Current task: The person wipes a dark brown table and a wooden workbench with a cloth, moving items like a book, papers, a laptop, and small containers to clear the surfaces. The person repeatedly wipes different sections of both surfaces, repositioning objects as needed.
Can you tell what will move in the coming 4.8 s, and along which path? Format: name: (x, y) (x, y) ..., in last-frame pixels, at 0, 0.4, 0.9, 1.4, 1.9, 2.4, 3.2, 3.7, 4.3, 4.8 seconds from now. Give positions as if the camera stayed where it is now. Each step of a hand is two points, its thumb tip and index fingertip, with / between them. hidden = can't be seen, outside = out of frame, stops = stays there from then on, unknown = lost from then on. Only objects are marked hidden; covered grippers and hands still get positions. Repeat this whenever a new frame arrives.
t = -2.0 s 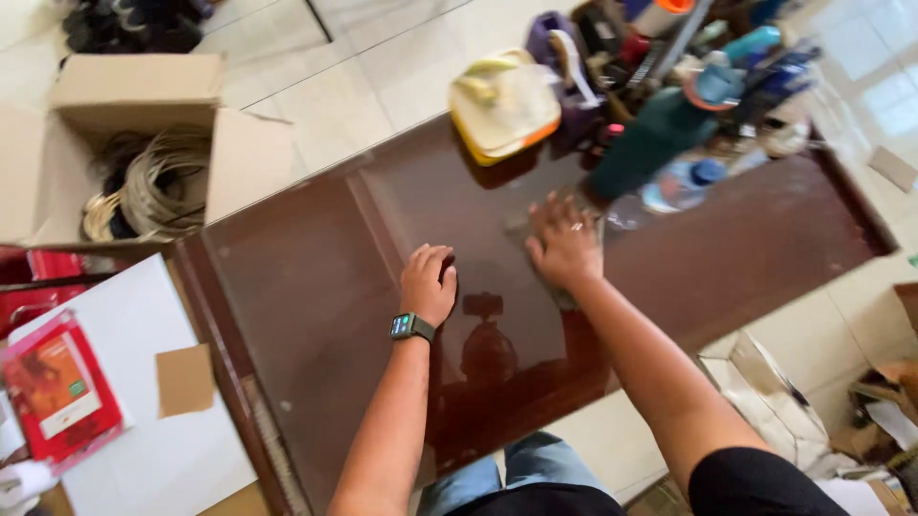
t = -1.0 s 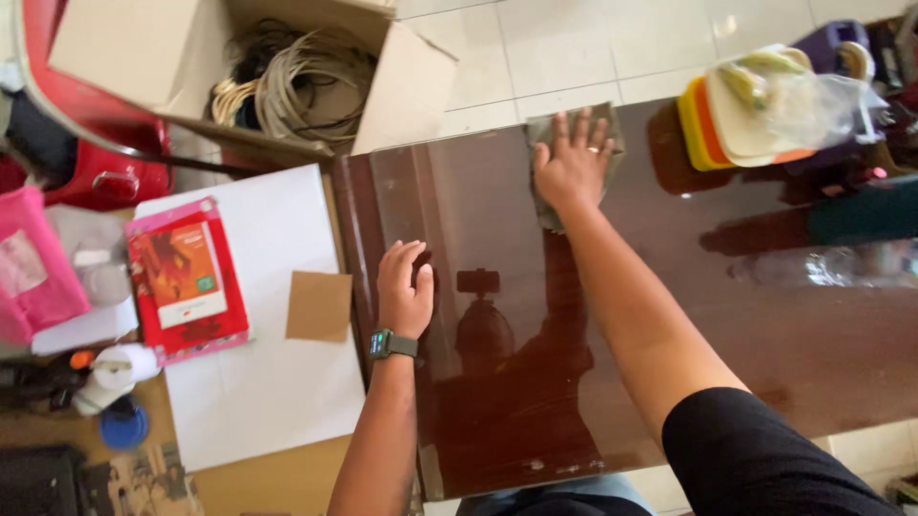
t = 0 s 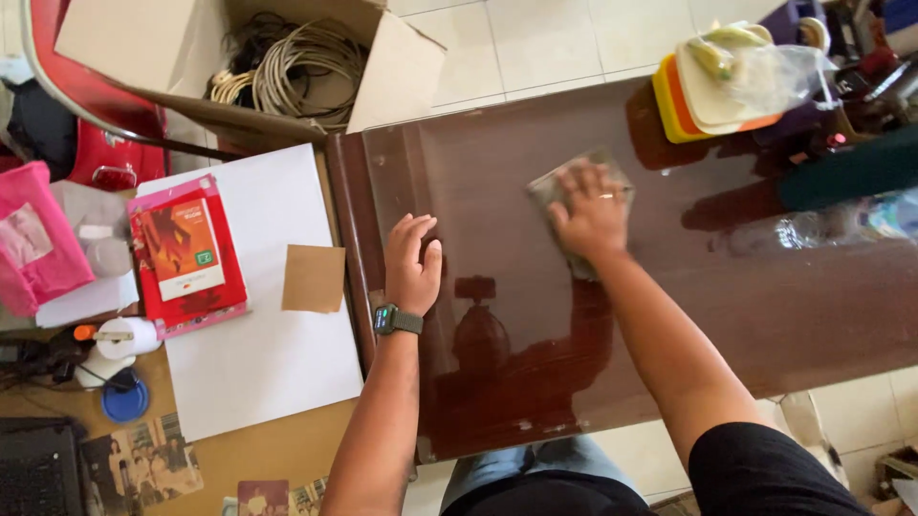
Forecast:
grey-green wiping cloth: (578, 205) (586, 329) (798, 354) (698, 336) (647, 431) (896, 365) (683, 389) (490, 443) (462, 431) (480, 352)
left hand: (433, 242)/(431, 223) (522, 269)/(523, 249) (553, 347)/(552, 325) (495, 440)/(488, 418) (554, 399)/(550, 377) (653, 374)/(652, 350) (512, 398)/(504, 373) (374, 420)/(364, 390) (369, 407)/(363, 377) (325, 369)/(310, 345)
right hand: (552, 207)/(561, 168) (538, 332)/(536, 291) (736, 318)/(763, 283) (633, 300)/(645, 262) (582, 431)/(563, 393) (811, 341)/(828, 306) (624, 352)/(643, 314) (474, 410)/(482, 369) (454, 397)/(460, 358) (444, 307)/(454, 279)

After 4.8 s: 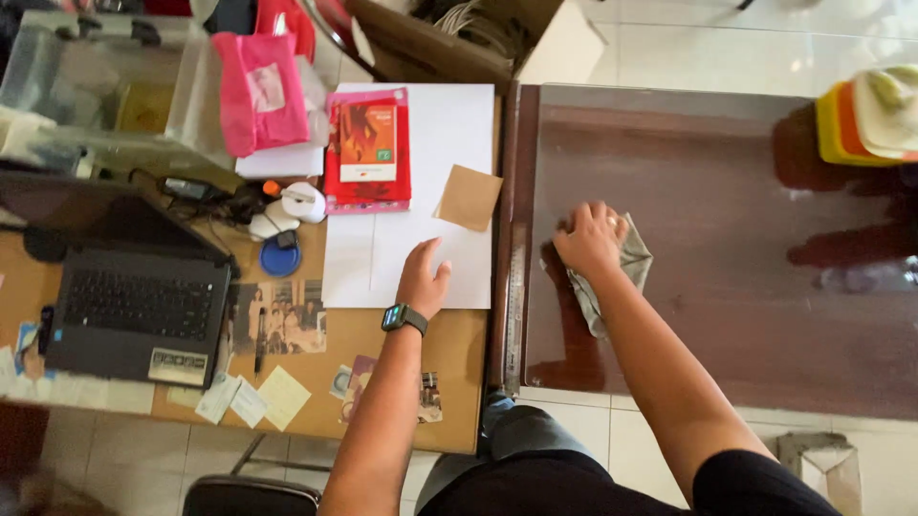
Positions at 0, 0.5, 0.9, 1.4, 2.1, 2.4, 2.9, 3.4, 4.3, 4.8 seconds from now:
grey-green wiping cloth: (614, 269) (595, 246) stops
brown paper square: (469, 198) (479, 195) (454, 182) (396, 162) (387, 157) (383, 151) (448, 169) (550, 162) (576, 136) (576, 136)
stack of red and pink books: (367, 149) (367, 149) (367, 149) (367, 149) (378, 128) (374, 123) (442, 140) (549, 141) (580, 124) (580, 124)
left hand: (446, 264)/(438, 239) (428, 264)/(413, 239) (415, 253)/(402, 229) (389, 222)/(387, 195) (387, 211)/(385, 182) (383, 206)/(381, 179) (417, 173)/(411, 151) (523, 172)/(501, 147) (510, 185)/(503, 158) (377, 251)/(361, 228)
right hand: (563, 240)/(576, 219) (498, 200)/(502, 164) (483, 184)/(483, 171) (420, 157)/(428, 133) (399, 143)/(423, 145) (393, 139)/(415, 128) (463, 158)/(484, 143) (567, 169)/(583, 140) (607, 140)/(632, 108) (483, 236)/(497, 210)

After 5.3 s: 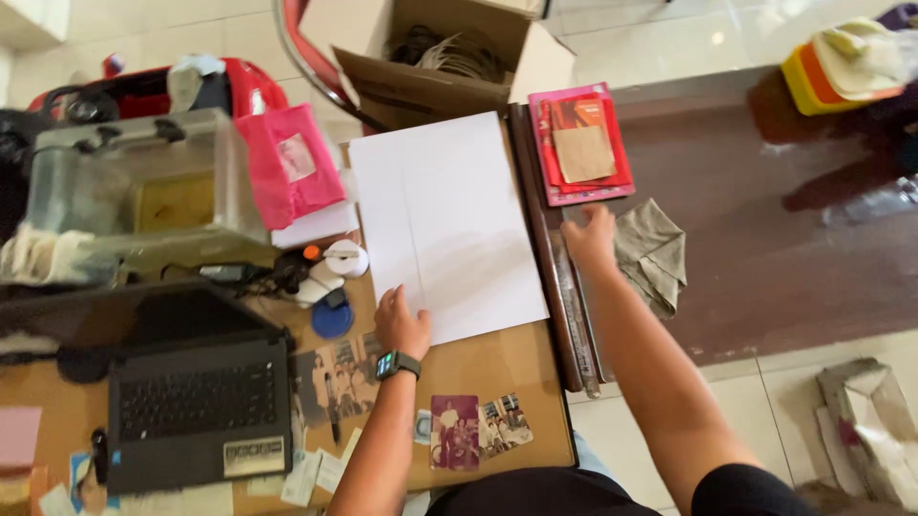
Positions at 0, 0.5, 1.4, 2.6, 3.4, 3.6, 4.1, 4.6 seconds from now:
brown paper square: (584, 153) (584, 153) (565, 175) (452, 243) (452, 243) (452, 243) (458, 250) (475, 264)
stack of red and pink books: (581, 143) (558, 151) (559, 157) (447, 230) (447, 230) (447, 230) (454, 237) (469, 252)
large white paper sheets: (448, 229) (436, 239) (436, 239) (436, 239) (445, 245) (444, 250) (456, 255) (470, 270)
left hand: (422, 309)/(401, 284) (545, 223)/(536, 194) (534, 196)/(514, 188) (411, 281)/(393, 264) (390, 309)/(368, 303) (389, 304)/(376, 307) (403, 311)/(397, 310) (410, 329)/(407, 319)
right hand: (567, 224)/(586, 209) (584, 184)/(617, 173) (588, 182)/(594, 166) (488, 246)/(511, 222) (508, 278)/(534, 252) (507, 274)/(535, 255) (528, 285)/(536, 268) (545, 305)/(546, 282)

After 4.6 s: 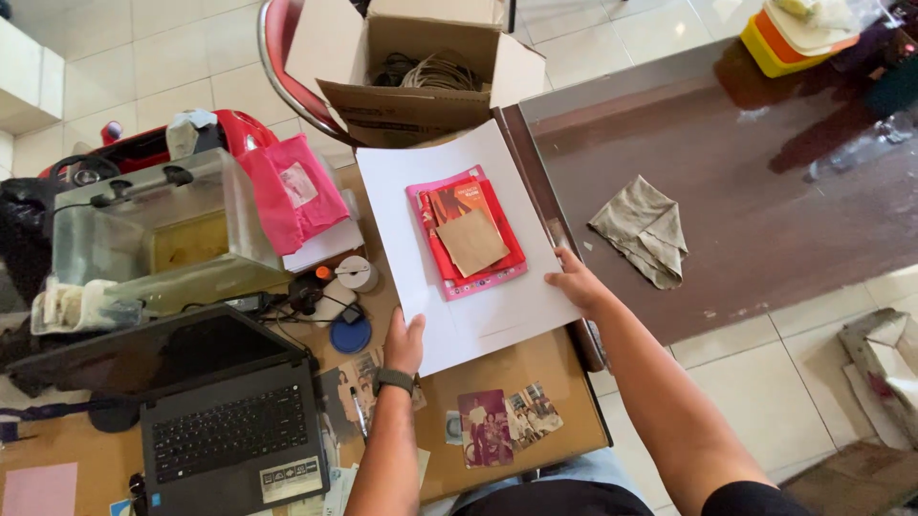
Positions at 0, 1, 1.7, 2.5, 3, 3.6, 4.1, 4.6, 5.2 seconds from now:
grey-green wiping cloth: (641, 229) (641, 229) (641, 229) (639, 206) (656, 189) (562, 203) (525, 284) (492, 185) (463, 109)
brown paper square: (472, 242) (624, 189) (651, 100) (638, 99) (635, 84) stops
stack of red and pink books: (465, 232) (625, 176) (661, 100) (650, 98) (646, 84) stops
large white paper sheets: (468, 247) (612, 193) (653, 112) (639, 105) (635, 93) stops
left hand: (420, 315)/(417, 307) (512, 226)/(512, 216) (580, 160)/(563, 154) (567, 162)/(549, 154) (570, 177)/(536, 153) (484, 245)/(475, 227) (460, 254)/(457, 239) (459, 232)/(450, 212) (446, 188)/(431, 168)
right hand: (545, 276)/(544, 255) (680, 239)/(680, 205) (660, 165)/(678, 148) (643, 190)/(654, 183) (629, 218)/(639, 182) (572, 227)/(568, 204) (521, 318)/(511, 291) (481, 214)/(482, 186) (453, 133)/(455, 108)

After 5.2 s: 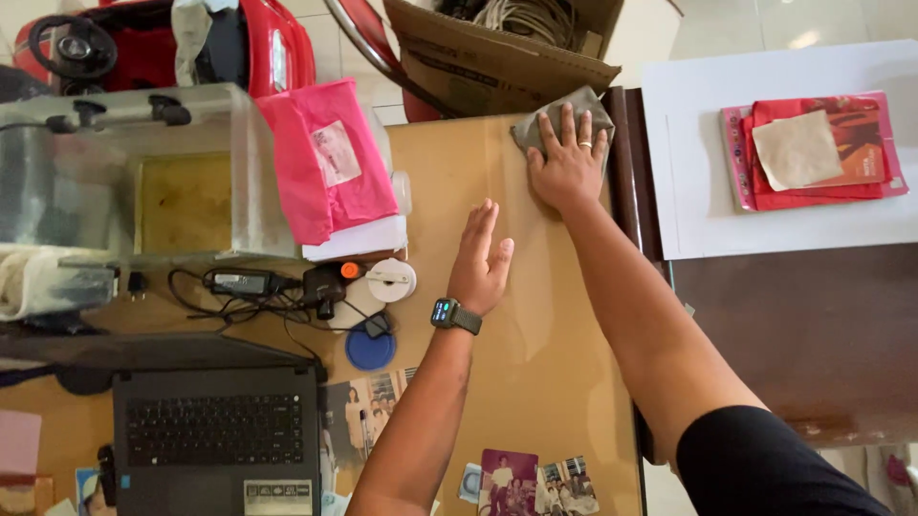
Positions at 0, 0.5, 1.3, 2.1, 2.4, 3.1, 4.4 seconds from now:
grey-green wiping cloth: (564, 136) (515, 294) (466, 155) (558, 383) (547, 295) (489, 471) (451, 370)
left hand: (508, 242)/(494, 205) (489, 248)/(478, 218) (452, 270)/(449, 239) (427, 302)/(426, 267) (408, 335)/(406, 299) (405, 424)/(399, 388) (346, 426)/(348, 395)
right hand: (532, 150)/(543, 112) (493, 329)/(485, 293) (449, 176)/(445, 139) (550, 416)/(540, 370) (519, 302)/(529, 258) (481, 502)/(459, 459) (431, 381)/(415, 340)

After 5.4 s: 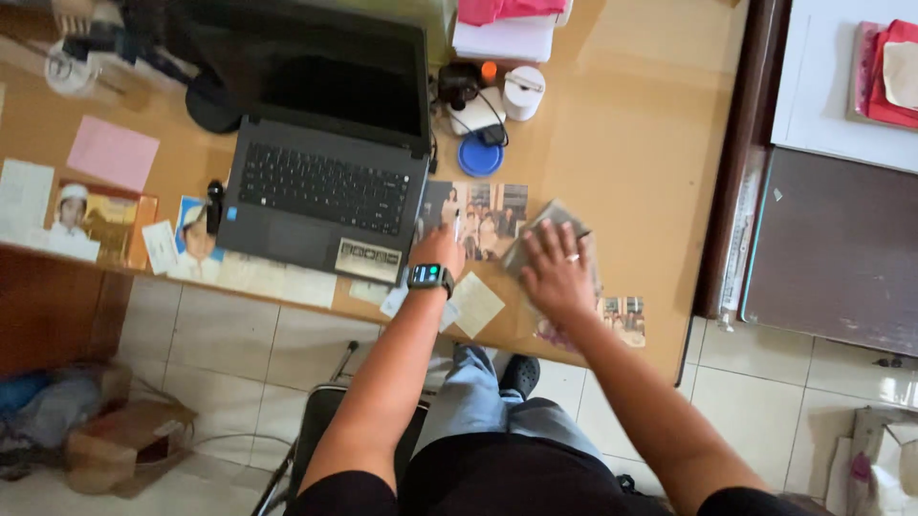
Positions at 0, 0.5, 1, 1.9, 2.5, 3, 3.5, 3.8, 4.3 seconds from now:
grey-green wiping cloth: (554, 251) (549, 332) (549, 332) (549, 332) hidden hidden hidden hidden hidden
black and clear pen: (456, 229) (499, 231) (674, 282) outside outside outside outside outside hidden
left hand: (457, 244)/(448, 236) (502, 225)/(487, 187) (650, 255)/(659, 256) outside outside outside outside outside outside
right hand: (525, 269)/(530, 231) (527, 277)/(530, 236) (665, 299)/(674, 286) outside outside outside outside outside outside

